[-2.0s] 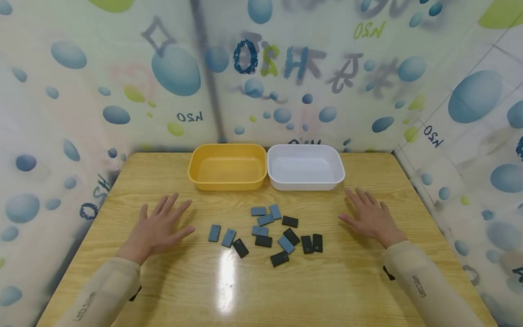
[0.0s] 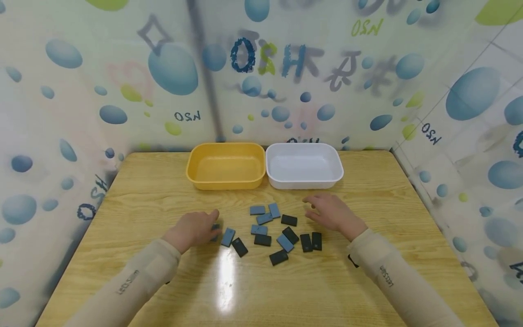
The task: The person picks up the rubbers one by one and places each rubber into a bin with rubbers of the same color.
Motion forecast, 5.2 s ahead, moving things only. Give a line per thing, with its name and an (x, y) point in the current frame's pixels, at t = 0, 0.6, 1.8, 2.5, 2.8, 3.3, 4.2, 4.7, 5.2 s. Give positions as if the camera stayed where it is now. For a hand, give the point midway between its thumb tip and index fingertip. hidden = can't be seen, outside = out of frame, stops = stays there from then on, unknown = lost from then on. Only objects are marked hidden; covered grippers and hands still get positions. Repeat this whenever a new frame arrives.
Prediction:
blue rubber: (215, 232) (217, 228) (220, 212) (217, 180) (214, 168) (212, 163) hidden hidden hidden
left hand: (211, 229) (213, 229) (218, 215) (216, 185) (213, 172) (209, 166) (206, 174) stops

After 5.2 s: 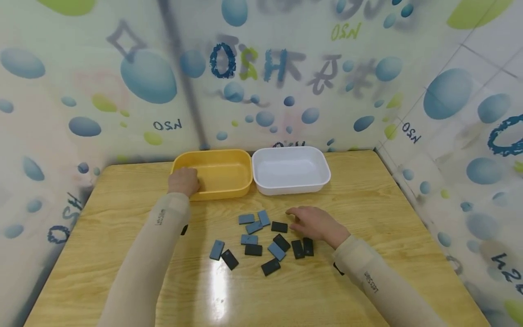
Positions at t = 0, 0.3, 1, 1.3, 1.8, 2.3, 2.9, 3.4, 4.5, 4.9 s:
left hand: (190, 182) (189, 181) (201, 176) (209, 192) (213, 210) (211, 220) (210, 219) (211, 220) (211, 224) (211, 225)
right hand: (284, 220) (284, 220) (283, 219) (280, 222) (270, 227) (270, 230) (270, 229) (270, 230) (269, 230) (273, 227)

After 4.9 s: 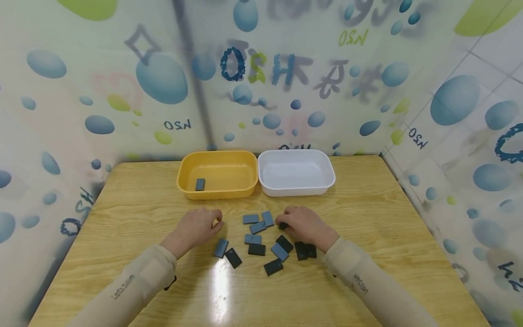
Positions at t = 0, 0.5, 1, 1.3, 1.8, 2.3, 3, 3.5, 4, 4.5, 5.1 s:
black rubber: (284, 225) (289, 218) (288, 212) (288, 208) (285, 193) (282, 170) (276, 172) (274, 177) (274, 181) stops
right hand: (276, 227) (280, 220) (279, 214) (279, 209) (277, 195) (273, 173) (269, 174) (269, 179) (269, 181) (268, 181) (272, 171)

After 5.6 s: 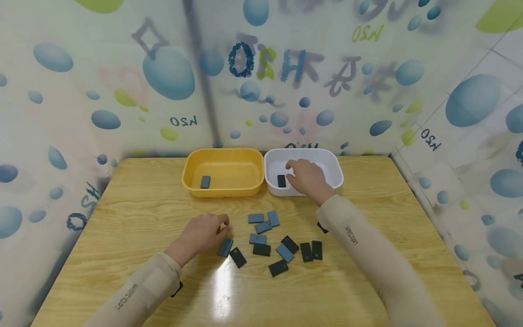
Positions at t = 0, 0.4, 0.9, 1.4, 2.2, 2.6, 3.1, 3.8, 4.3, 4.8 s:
blue rubber: (226, 247) (226, 247) (226, 247) (226, 247) (226, 243) (227, 242) (228, 242) (228, 238) (228, 230) (223, 216)
left hand: (225, 229) (225, 229) (224, 236) (225, 240) (227, 241) (227, 243) (226, 244) (228, 239) (227, 229) (223, 216)
right hand: (282, 172) (282, 185) (286, 207) (293, 218) (295, 223) stops

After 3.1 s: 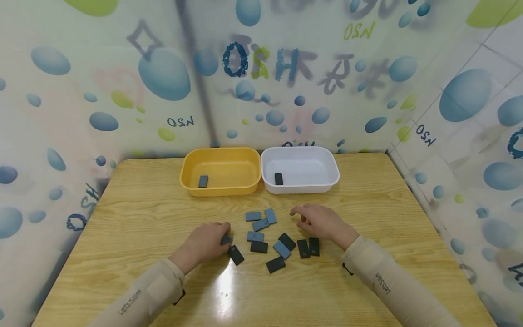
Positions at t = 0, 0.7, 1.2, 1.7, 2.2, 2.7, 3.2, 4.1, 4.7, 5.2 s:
blue rubber: (226, 240) (225, 236) (225, 228) (220, 215) (212, 197) (207, 181) (206, 168) (208, 173) (215, 176) hidden
left hand: (224, 242) (225, 237) (224, 227) (220, 214) (212, 196) (205, 180) (204, 168) (205, 173) (209, 180) (209, 181)

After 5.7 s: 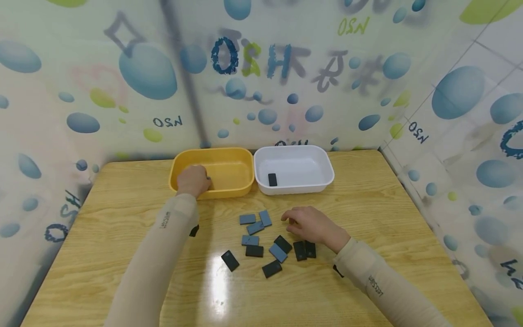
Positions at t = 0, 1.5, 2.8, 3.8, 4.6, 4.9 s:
left hand: (200, 182) (210, 186) (218, 231) stops

